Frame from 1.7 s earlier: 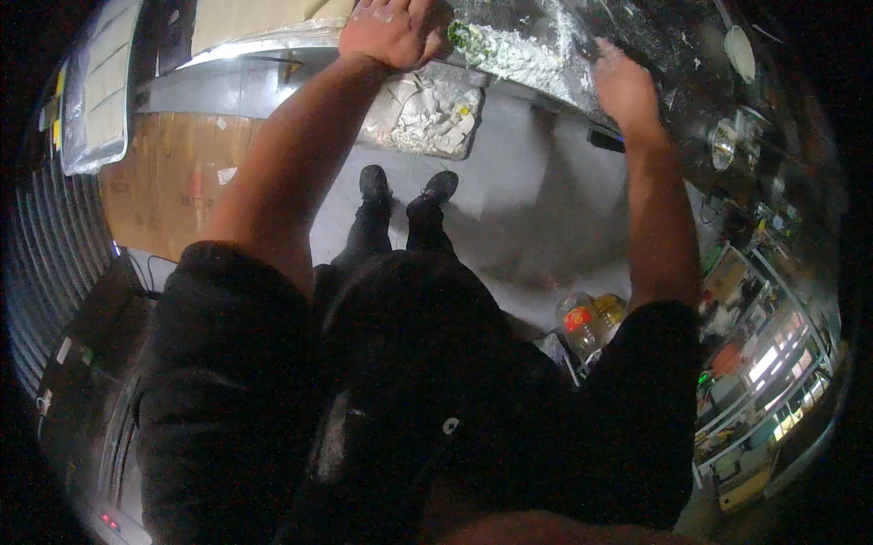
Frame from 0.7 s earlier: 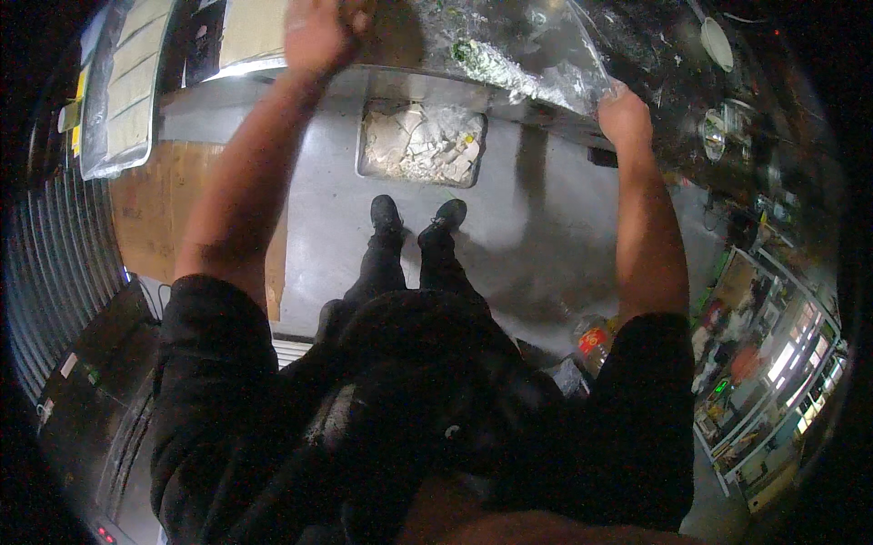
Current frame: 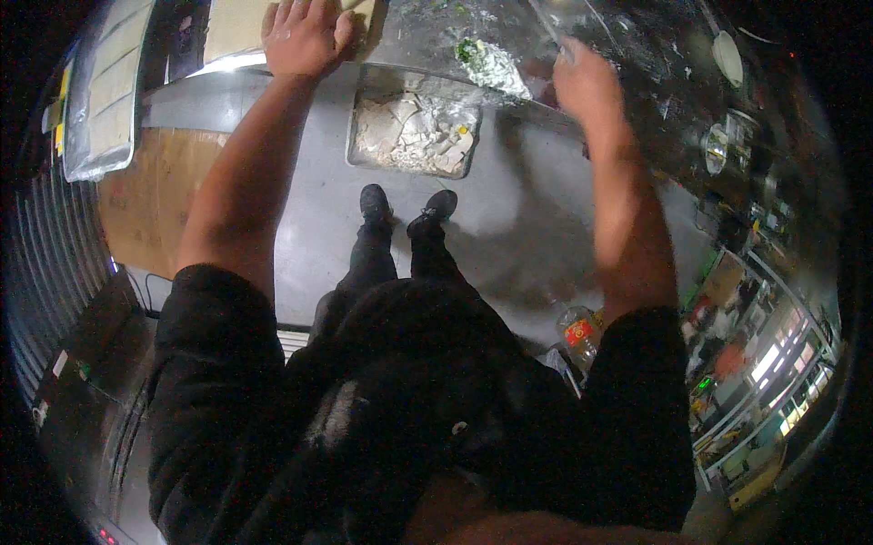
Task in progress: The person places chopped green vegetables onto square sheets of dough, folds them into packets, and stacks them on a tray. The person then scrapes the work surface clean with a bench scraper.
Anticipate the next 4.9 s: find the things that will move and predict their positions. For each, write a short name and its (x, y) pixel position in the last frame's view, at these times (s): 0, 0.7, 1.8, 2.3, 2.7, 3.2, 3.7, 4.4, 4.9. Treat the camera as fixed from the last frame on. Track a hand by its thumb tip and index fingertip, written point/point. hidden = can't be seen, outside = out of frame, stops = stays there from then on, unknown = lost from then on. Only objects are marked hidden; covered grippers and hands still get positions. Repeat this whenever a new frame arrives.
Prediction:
cleaver with red handle: (548, 25) (463, 96) (616, 112) (529, 87) (644, 72) (608, 36) (532, 18) (503, 66) (605, 137)
left hand: (349, 14)/outside (350, 12)/outside (352, 12)/outside (348, 11)/outside (344, 14)/outside (348, 18)/outside (350, 16)/outside (350, 15)/outside (386, 46)/(383, 16)
right hand: (559, 56)/(563, 36) (541, 119)/(512, 83) (615, 158)/(624, 148) (552, 150)/(558, 127) (641, 118)/(646, 114) (634, 90)/(631, 73) (568, 81)/(564, 55) (538, 126)/(538, 96) (590, 177)/(588, 194)

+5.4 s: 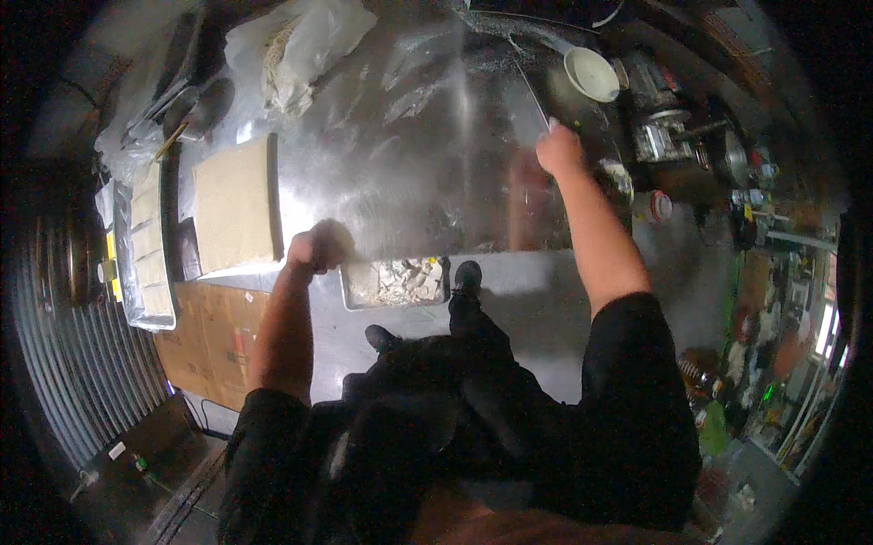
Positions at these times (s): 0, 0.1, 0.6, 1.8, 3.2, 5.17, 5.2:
cleaver with red handle: (533, 95) (522, 84) (424, 121) (459, 17) (411, 154) (391, 187) (380, 204)
left hand: (336, 232)/(338, 240) (330, 228)/(337, 240) (322, 225)/(334, 246) (319, 225)/(333, 245) (321, 220)/(336, 249) (338, 226)/(341, 226) (334, 227)/(340, 229)
right hand: (543, 135)/(552, 128) (540, 106)/(546, 101) (476, 148)/(462, 130) (473, 40)/(479, 29) (468, 164)/(447, 143) (433, 218)/(431, 188) (419, 232)/(415, 202)

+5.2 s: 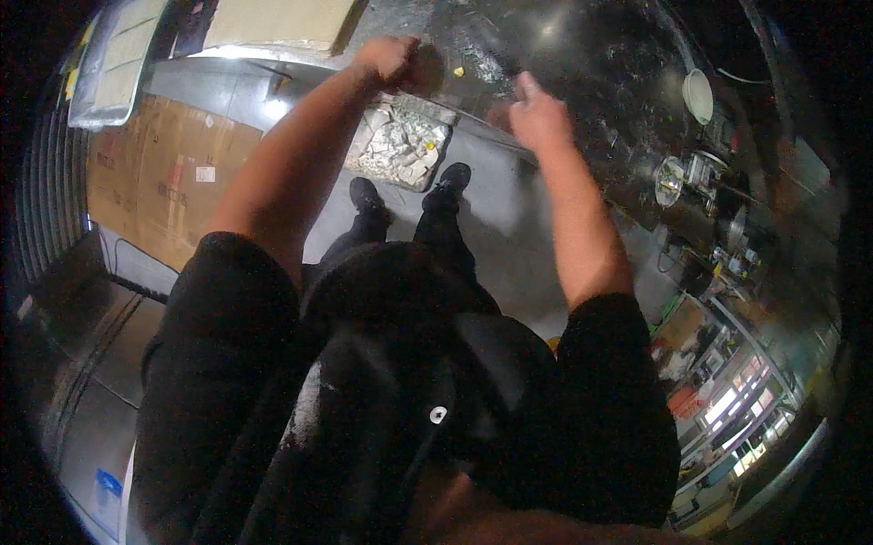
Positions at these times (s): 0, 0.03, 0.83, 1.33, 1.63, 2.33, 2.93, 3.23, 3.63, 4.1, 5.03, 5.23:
cleaver with red handle: (495, 52) (476, 60) (459, 100) (449, 109) (490, 103) (524, 116) (631, 219) (582, 170) (609, 145) (506, 110) (416, 86) (521, 10)
left hand: (416, 56)/(412, 59) (413, 54)/(411, 61) (263, 269)/(265, 274) (268, 236)/(266, 241) (260, 243)/(261, 249) (286, 187)/(286, 181) (256, 223)/(261, 211) (273, 202)/(273, 193) (265, 227)/(263, 228) (259, 257)/(257, 249) (264, 248)/(259, 249) (267, 255)/(264, 255)
right hand: (525, 105)/(533, 77) (505, 109)/(511, 79) (501, 130)/(507, 97) (485, 157)/(482, 118) (518, 162)/(520, 129) (535, 176)/(541, 146) (607, 254)/(630, 243) (573, 222)/(586, 198) (594, 191)/(607, 178) (521, 173)/(530, 141) (464, 132)/(460, 101) (537, 63)/(541, 42)

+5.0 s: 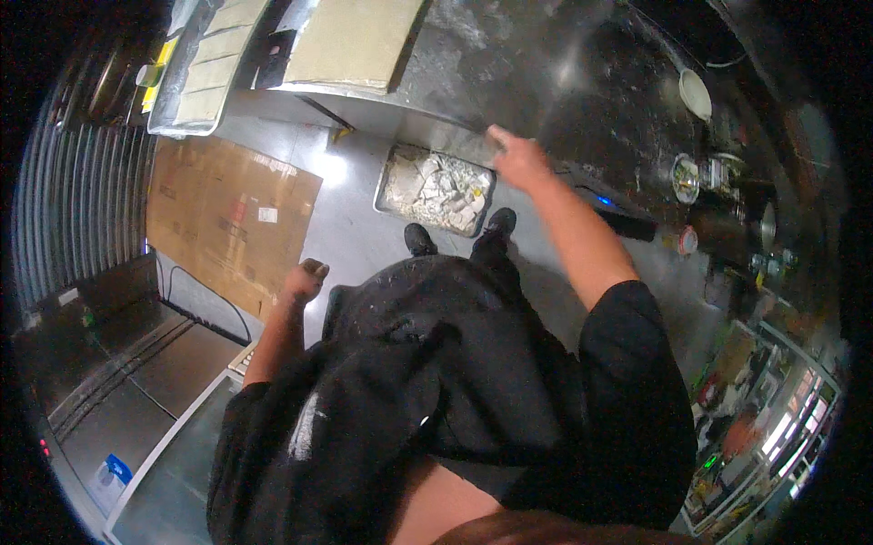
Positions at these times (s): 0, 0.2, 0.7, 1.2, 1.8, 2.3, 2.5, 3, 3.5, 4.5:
cleaver with red handle: (456, 119) (529, 49) (444, 77) (518, 21) (536, 53) (505, 40) (458, 110) (518, 121) (548, 123) (560, 87)
left hand: (324, 269)/(319, 271) (327, 273)/(324, 276) (330, 333)/(324, 336) (342, 297)/(339, 302) (333, 287)/(332, 292) (342, 316)/(333, 323) (341, 283)/(336, 288) (332, 274)/(325, 278) (322, 195)/(320, 199) outside
right hand: (499, 153)/(493, 130) (550, 91)/(551, 74) (487, 84)/(473, 62) (543, 50)/(538, 32) (566, 78)/(562, 64) (538, 60)/(536, 43) (510, 130)/(494, 107) (529, 158)/(534, 167) (554, 159)/(557, 166) (575, 114)/(574, 120)

